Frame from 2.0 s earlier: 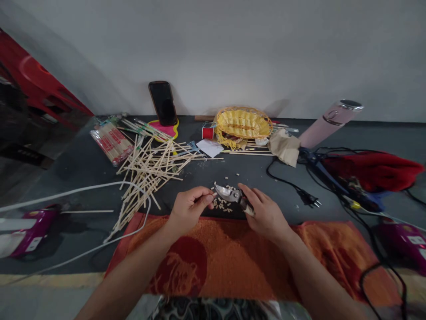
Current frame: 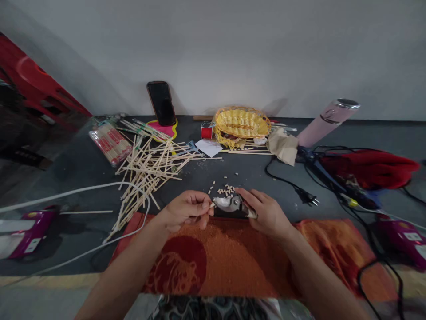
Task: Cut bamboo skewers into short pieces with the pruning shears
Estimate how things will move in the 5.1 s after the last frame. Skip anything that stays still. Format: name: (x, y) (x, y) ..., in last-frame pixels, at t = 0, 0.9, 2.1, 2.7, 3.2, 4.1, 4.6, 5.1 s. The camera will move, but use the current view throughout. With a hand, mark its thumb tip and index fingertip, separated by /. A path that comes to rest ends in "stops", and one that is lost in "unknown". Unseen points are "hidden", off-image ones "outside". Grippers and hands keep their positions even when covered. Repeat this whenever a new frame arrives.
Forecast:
pruning shears with red and white handles: (245, 208) (259, 184) (262, 188) stops
single bamboo skewer: (197, 205) (199, 202) (201, 205) (202, 203) (205, 203) (204, 203) (191, 194) (187, 193)
left hand: (213, 204)/(210, 214) (212, 199)/(212, 208) (217, 207)/(222, 213) (220, 206)/(223, 206) (224, 209)/(225, 209) (221, 208)/(224, 210) (209, 195)/(212, 194) (205, 193)/(208, 192)
right hand: (248, 206)/(236, 189) (253, 191)/(260, 172) (235, 213)/(229, 223) (241, 207)/(232, 211) (235, 207)/(231, 210) (238, 210)/(236, 215) (250, 194)/(247, 190) (245, 197)/(238, 195)

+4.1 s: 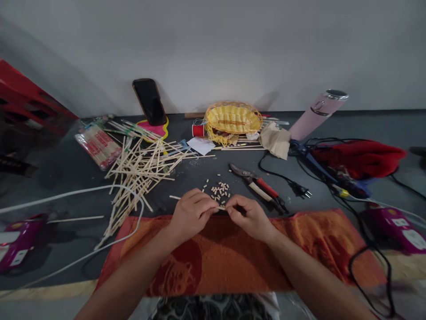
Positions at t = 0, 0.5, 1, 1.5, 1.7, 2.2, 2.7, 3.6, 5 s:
single bamboo skewer: (196, 203) (184, 194) (180, 193) (181, 194) (183, 194) (182, 192) (182, 192) (186, 188) (180, 190)
left hand: (214, 206)/(217, 208) (202, 194)/(205, 193) (198, 192)/(202, 191) (200, 192)/(203, 191) (201, 193)/(204, 193) (198, 189)/(203, 187) (198, 190)/(204, 188) (202, 186)/(206, 185) (198, 190)/(203, 186)
right hand: (231, 208)/(229, 213) (243, 191)/(239, 187) (238, 194)/(231, 192) (236, 195)/(230, 192) (235, 193)/(232, 196) (222, 194)/(213, 191) (227, 190)/(218, 187) (230, 194)/(219, 192) (228, 195)/(215, 194)

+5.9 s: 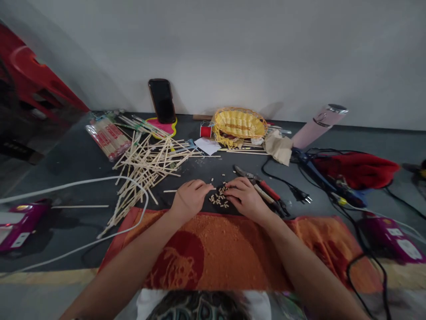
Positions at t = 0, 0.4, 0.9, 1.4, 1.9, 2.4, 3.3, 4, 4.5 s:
single bamboo skewer: (190, 190) (192, 194) (192, 194) (193, 197) stops
left hand: (206, 191)/(213, 188) (207, 192)/(213, 188) (208, 192)/(214, 189) (208, 194)/(214, 190) (215, 198)/(218, 196) (216, 198)/(218, 196) (216, 201)/(218, 198) stops
right hand: (230, 195)/(223, 195) (228, 195)/(224, 197) (229, 194)/(223, 192) (229, 192)/(226, 194) (224, 196)/(223, 196) (224, 198)/(222, 194) (228, 200)/(223, 200) (223, 200)/(220, 203) (223, 199)/(219, 202)

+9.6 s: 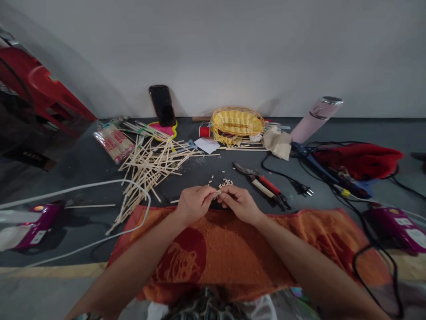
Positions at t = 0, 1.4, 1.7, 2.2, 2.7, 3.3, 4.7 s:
pruning shears with red and white handles: (260, 181) (260, 181) (260, 181) (260, 181) (260, 181) (260, 181) (257, 170)
single bamboo skewer: (196, 197) (198, 198) (197, 199) (197, 198) (197, 199) (187, 190) (189, 188)
left hand: (215, 194)/(216, 194) (216, 196)/(217, 198) (216, 196)/(217, 198) (216, 196)/(216, 198) (216, 196)/(216, 198) (206, 186)/(207, 186) (203, 182)/(204, 181)
right hand: (220, 195)/(218, 197) (222, 195)/(219, 199) (222, 195)/(219, 198) (221, 195)/(219, 199) (221, 195)/(218, 200) (230, 189)/(226, 188) (250, 184)/(249, 178)

